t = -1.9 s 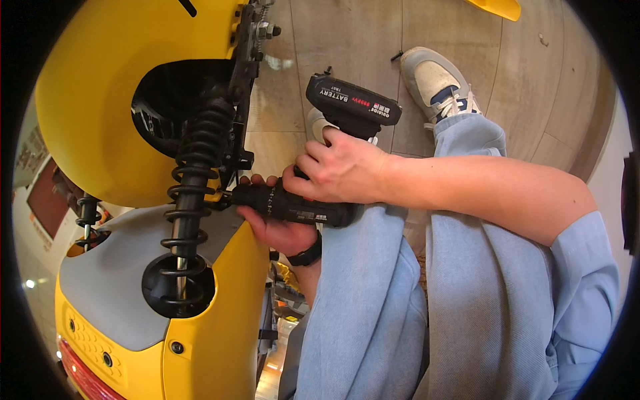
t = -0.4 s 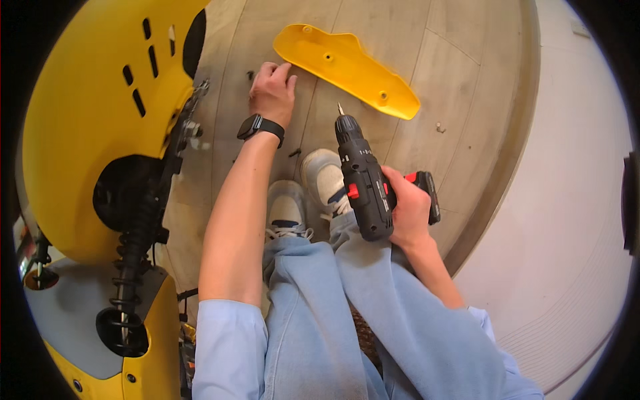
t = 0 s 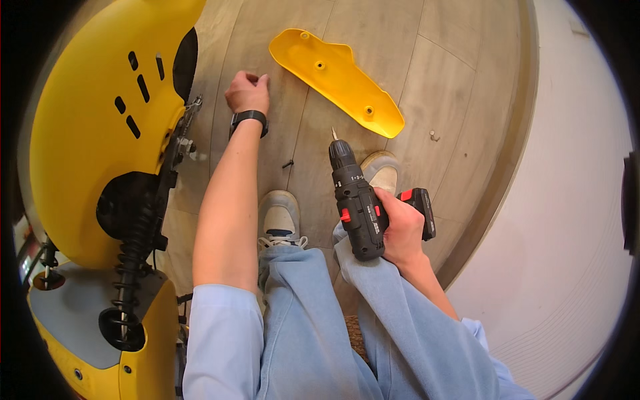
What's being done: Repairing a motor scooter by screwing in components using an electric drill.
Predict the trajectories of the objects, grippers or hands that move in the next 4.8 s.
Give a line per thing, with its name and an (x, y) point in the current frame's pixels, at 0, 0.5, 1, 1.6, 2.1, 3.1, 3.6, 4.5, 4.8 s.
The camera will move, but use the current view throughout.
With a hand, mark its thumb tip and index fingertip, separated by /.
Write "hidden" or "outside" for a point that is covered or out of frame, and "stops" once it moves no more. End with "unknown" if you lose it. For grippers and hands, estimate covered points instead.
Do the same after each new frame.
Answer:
black cordless drill: (364, 212) (364, 215) (373, 215) (353, 237) (350, 236) (335, 244) (278, 271) (224, 272) (222, 272)
small black screw: hidden hidden hidden (276, 156) (274, 157) (250, 188) (192, 240) (155, 260) (149, 257)
left hand: (266, 78)/(252, 75) (222, 82)/(217, 78) (252, 77)/(251, 76) (266, 165)/(277, 149) (262, 163)/(274, 154) (239, 192)/(249, 183) (185, 244)/(189, 233) (166, 270)/(154, 249) (165, 274)/(153, 249)
right hand: (367, 214)/(375, 189) (369, 217)/(376, 193) (378, 215)/(384, 194) (368, 225)/(362, 204) (365, 224)/(359, 203) (360, 229)/(344, 216) (293, 249)/(279, 241) (226, 255)/(216, 245) (226, 257)/(218, 249)

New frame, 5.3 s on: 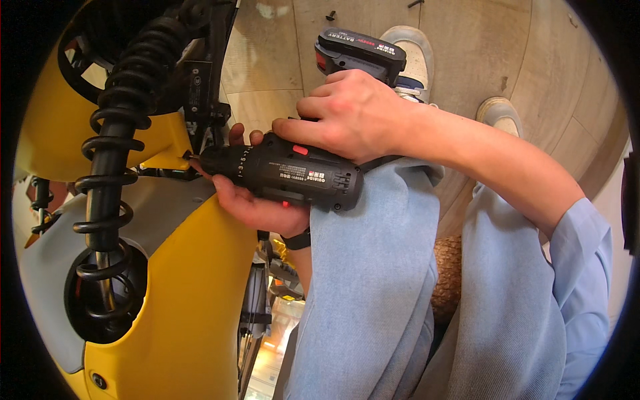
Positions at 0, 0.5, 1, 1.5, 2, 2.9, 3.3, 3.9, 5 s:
left hand: (209, 180)/(198, 149) (219, 172)/(206, 147) (217, 169)/(198, 148) (202, 188)/(200, 144) (199, 179)/(197, 142) (200, 169)/(221, 141) (201, 170)/(219, 140) (197, 177)/(213, 144) (201, 186)/(206, 144)

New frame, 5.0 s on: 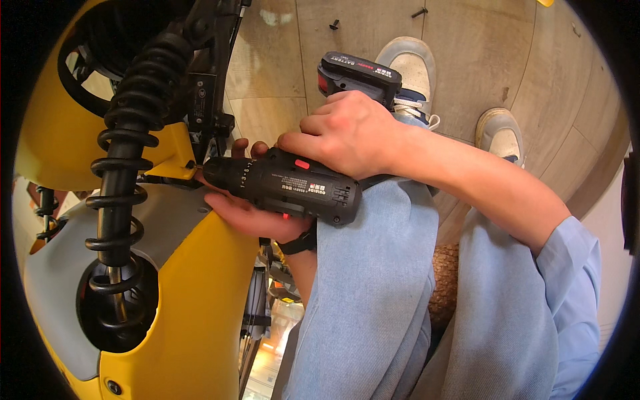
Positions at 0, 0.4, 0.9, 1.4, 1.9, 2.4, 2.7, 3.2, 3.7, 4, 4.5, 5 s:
left hand: (204, 200)/(207, 158) (219, 221)/(195, 173) (211, 213)/(189, 171) (204, 207)/(193, 170) (207, 219)/(189, 175) (207, 209)/(207, 153) (207, 212)/(204, 156) (203, 214)/(201, 159) (201, 211)/(195, 162) (198, 212)/(192, 162) (197, 211)/(193, 164) (191, 206)/(197, 151)
right hand: (315, 157)/(298, 142) (315, 150)/(296, 137) (310, 140)/(290, 129) (310, 143)/(292, 132) (314, 144)/(293, 133) (317, 154)/(292, 139) (320, 153)/(292, 137) (317, 151)/(290, 134) (318, 153)/(294, 140) (316, 158)/(289, 142) stops

